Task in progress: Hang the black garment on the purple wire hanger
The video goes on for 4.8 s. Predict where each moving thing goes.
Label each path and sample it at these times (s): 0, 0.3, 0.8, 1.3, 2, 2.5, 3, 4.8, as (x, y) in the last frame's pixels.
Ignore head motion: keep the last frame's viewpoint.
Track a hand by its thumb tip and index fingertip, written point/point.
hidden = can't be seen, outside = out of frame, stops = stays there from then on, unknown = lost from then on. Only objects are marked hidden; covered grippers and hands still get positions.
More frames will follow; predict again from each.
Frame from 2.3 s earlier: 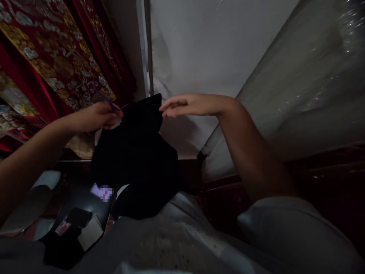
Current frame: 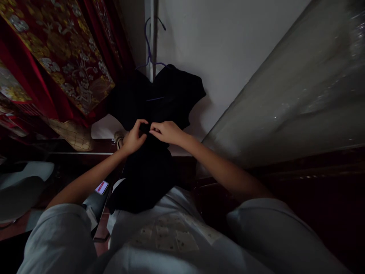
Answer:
black garment: (153, 126) (151, 129) (151, 131) (153, 136) (146, 127) (145, 128) (154, 138) (155, 154)
left hand: (143, 135)/(147, 124) (143, 136)/(143, 120) (152, 139)/(148, 142) (151, 120)/(152, 117) (98, 69)/(102, 69) (118, 119)/(121, 120) (133, 130)/(134, 134) (126, 141)/(120, 144)
right hand: (151, 132)/(152, 133) (153, 135)/(153, 136) (153, 136)/(154, 139) (155, 72)/(155, 80) (150, 110)/(152, 114) (150, 116)/(149, 120) (155, 126)/(157, 131) (157, 93)/(162, 103)

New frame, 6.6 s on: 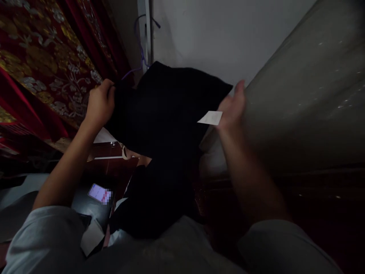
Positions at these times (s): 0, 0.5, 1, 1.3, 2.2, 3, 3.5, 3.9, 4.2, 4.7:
black garment: (165, 137) (153, 165) (141, 175) (157, 138) (160, 133) (161, 135) (160, 136) (159, 135) (160, 141) (157, 146)
purple wire hanger: (141, 70) (95, 88) (137, 118) (179, 55) (158, 66) stops
left hand: (119, 83)/(116, 90) (109, 81)/(110, 82) (163, 114)/(166, 103) (75, 86)/(92, 83) (163, 146)/(162, 144) (160, 147)/(158, 144) (164, 150)/(161, 149) (161, 147)/(162, 149) (159, 94)/(156, 99) (155, 89)/(153, 90)
right hand: (226, 70)/(205, 73) (179, 151)/(177, 149) (158, 129)/(159, 106) (198, 95)/(209, 65) (166, 148)/(167, 139) (162, 152)/(162, 150) (163, 153)/(162, 152) (163, 153)/(163, 153) (165, 149)/(167, 151) (165, 96)/(163, 88)

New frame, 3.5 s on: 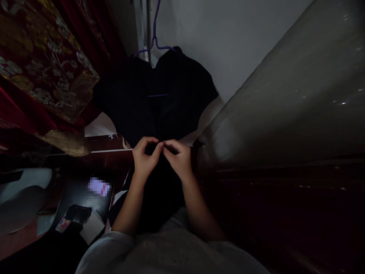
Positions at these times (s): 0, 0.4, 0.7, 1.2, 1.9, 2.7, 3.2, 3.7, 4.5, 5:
black garment: (157, 128) (156, 127) (157, 134) (154, 139) (153, 138) (157, 138) (155, 141) (147, 162) (145, 184) (150, 177)
left hand: (161, 143)/(159, 142) (158, 140)/(159, 142) (155, 80)/(153, 86) (150, 74)/(149, 75) (150, 91)/(150, 95) (161, 112)/(166, 100) (131, 84)/(127, 85) (88, 87)/(95, 90) (155, 141)/(161, 115) (139, 148)/(134, 147)
right hand: (161, 146)/(160, 146) (161, 146)/(161, 146) (163, 142)/(165, 144) (162, 81)/(160, 72) (146, 74)/(154, 86) (269, 21)/(254, 55) unknown

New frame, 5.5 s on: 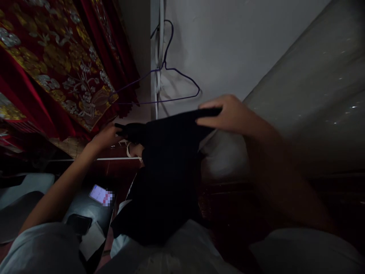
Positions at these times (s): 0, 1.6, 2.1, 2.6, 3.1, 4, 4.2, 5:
black garment: (165, 171) (178, 141) (177, 149) (184, 136) (162, 169) (163, 141) (161, 138) (167, 142)
purple wire hanger: (163, 80) (164, 67) (164, 69) (195, 25) (127, 116) (141, 55) (159, 50) (160, 65)
left hand: (126, 137)/(124, 138) (129, 77)/(128, 81) (132, 91)/(134, 93) (137, 73)/(135, 63) (135, 124)/(138, 126) (104, 97)/(106, 90) (129, 124)/(132, 118) (165, 150)/(168, 149)

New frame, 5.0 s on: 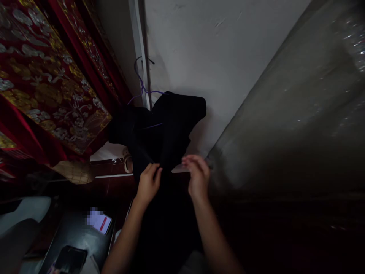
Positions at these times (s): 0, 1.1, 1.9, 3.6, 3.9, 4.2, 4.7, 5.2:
black garment: (163, 160) (165, 163) (156, 172) (155, 195) (151, 212) (148, 223) (152, 220) (158, 223)
left hand: (161, 169)/(164, 168) (133, 124)/(136, 122) (154, 123)/(145, 120) (100, 115)/(104, 125) (92, 145)/(102, 151) (109, 167)/(116, 175) (113, 163)/(120, 155) (158, 176)/(148, 181)
right hand: (186, 158)/(188, 156) (158, 187)/(166, 192) (154, 119)/(158, 127) (196, 135)/(191, 134) (147, 150)/(141, 152) (134, 156)/(131, 168) (145, 163)/(149, 169) (177, 202)/(170, 193)

